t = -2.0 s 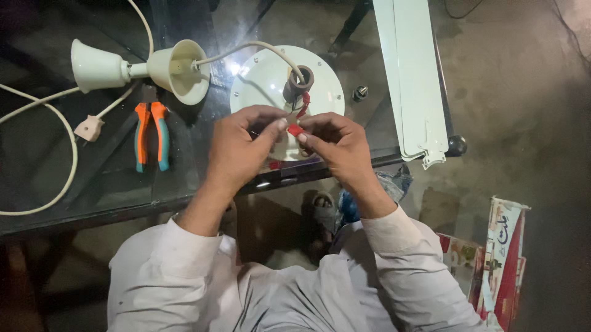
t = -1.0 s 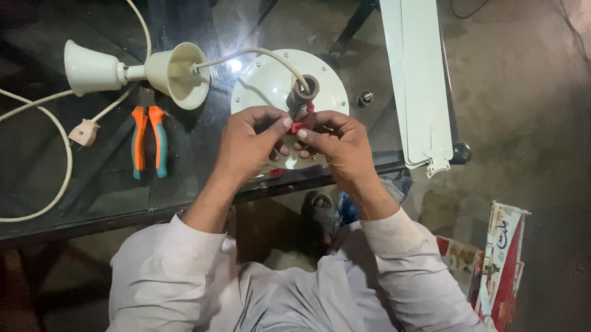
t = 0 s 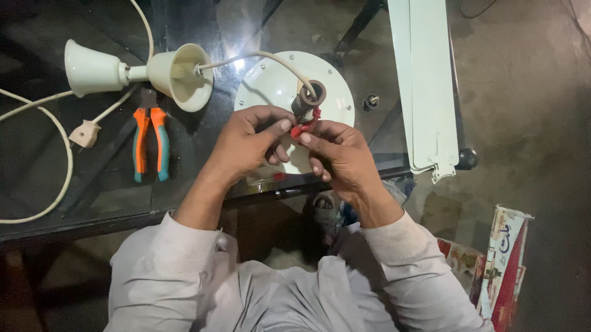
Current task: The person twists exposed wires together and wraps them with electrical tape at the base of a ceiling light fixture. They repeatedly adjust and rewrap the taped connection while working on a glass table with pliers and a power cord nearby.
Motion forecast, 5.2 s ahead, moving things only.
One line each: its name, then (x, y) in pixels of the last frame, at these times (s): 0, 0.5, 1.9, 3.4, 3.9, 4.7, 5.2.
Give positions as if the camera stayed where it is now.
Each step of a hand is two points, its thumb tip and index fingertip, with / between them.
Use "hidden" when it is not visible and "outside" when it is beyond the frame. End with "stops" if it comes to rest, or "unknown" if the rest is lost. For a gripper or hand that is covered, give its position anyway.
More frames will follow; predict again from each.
red electrical tape on wire ends: (298, 131) (302, 128) (307, 129) (310, 132) stops
left hand: (287, 124)/(294, 122) (292, 128)/(291, 126) (293, 121)/(291, 117) (300, 134)/(299, 130) (296, 127)/(296, 126) stops
right hand: (305, 135)/(299, 136) (303, 132)/(302, 132) (311, 129)/(305, 122) (314, 131)/(308, 123) (313, 127)/(310, 122) (315, 128)/(319, 117) (316, 128)/(329, 124)

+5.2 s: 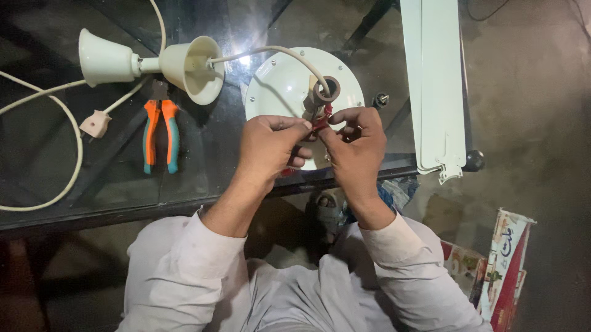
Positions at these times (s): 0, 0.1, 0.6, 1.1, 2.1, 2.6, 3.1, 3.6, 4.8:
left hand: (307, 124)/(308, 126) (307, 124)/(307, 127) (306, 125)/(285, 110) (312, 133)/(294, 114) (310, 136)/(300, 119) (307, 136)/(303, 118) (306, 136)/(304, 120) (309, 138)/(307, 123) (307, 137)/(296, 119)
right hand: (323, 126)/(336, 122) (320, 125)/(336, 123) (323, 125)/(342, 125) (322, 125)/(336, 121) (320, 131)/(315, 128) (311, 142)/(319, 131) (334, 135)/(339, 113) (327, 129)/(338, 110) (321, 135)/(330, 113)

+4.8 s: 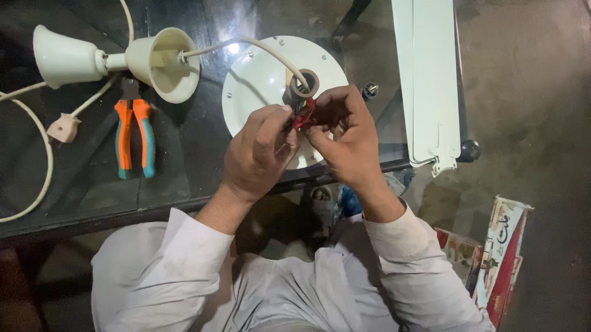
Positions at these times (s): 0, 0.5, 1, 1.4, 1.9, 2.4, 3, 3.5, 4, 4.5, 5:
left hand: (296, 131)/(282, 112) (297, 132)/(287, 116) (297, 132)/(290, 114) (294, 128)/(285, 113) (293, 125)/(278, 102) (295, 125)/(281, 102) (293, 124)/(285, 115) (291, 123)/(289, 117) (297, 122)/(295, 119) (294, 121)/(296, 119) (296, 122)/(304, 125)
right hand: (311, 128)/(320, 104) (304, 130)/(322, 100) (307, 132)/(325, 100) (307, 126)/(322, 96) (313, 119)/(326, 93) (311, 117)/(323, 98) (314, 119)/(325, 97) (313, 119)/(324, 98) (314, 117)/(329, 99) (312, 120)/(328, 124) (314, 119)/(325, 118)

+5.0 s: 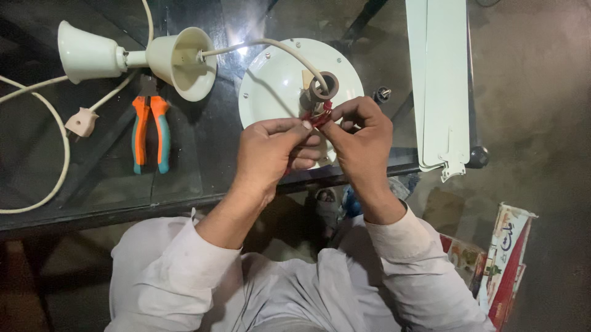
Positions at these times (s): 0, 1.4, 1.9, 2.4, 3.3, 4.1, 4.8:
left hand: (306, 123)/(313, 126) (303, 129)/(302, 118) (303, 130)/(303, 117) (305, 131)/(305, 117) (305, 124)/(303, 113) (308, 129)/(309, 119) (306, 133)/(301, 119)
right hand: (325, 121)/(335, 120) (320, 126)/(324, 125) (315, 129)/(321, 123) (314, 126)/(318, 119) (326, 118)/(328, 117) (321, 121)/(328, 116) (320, 121)/(317, 118)

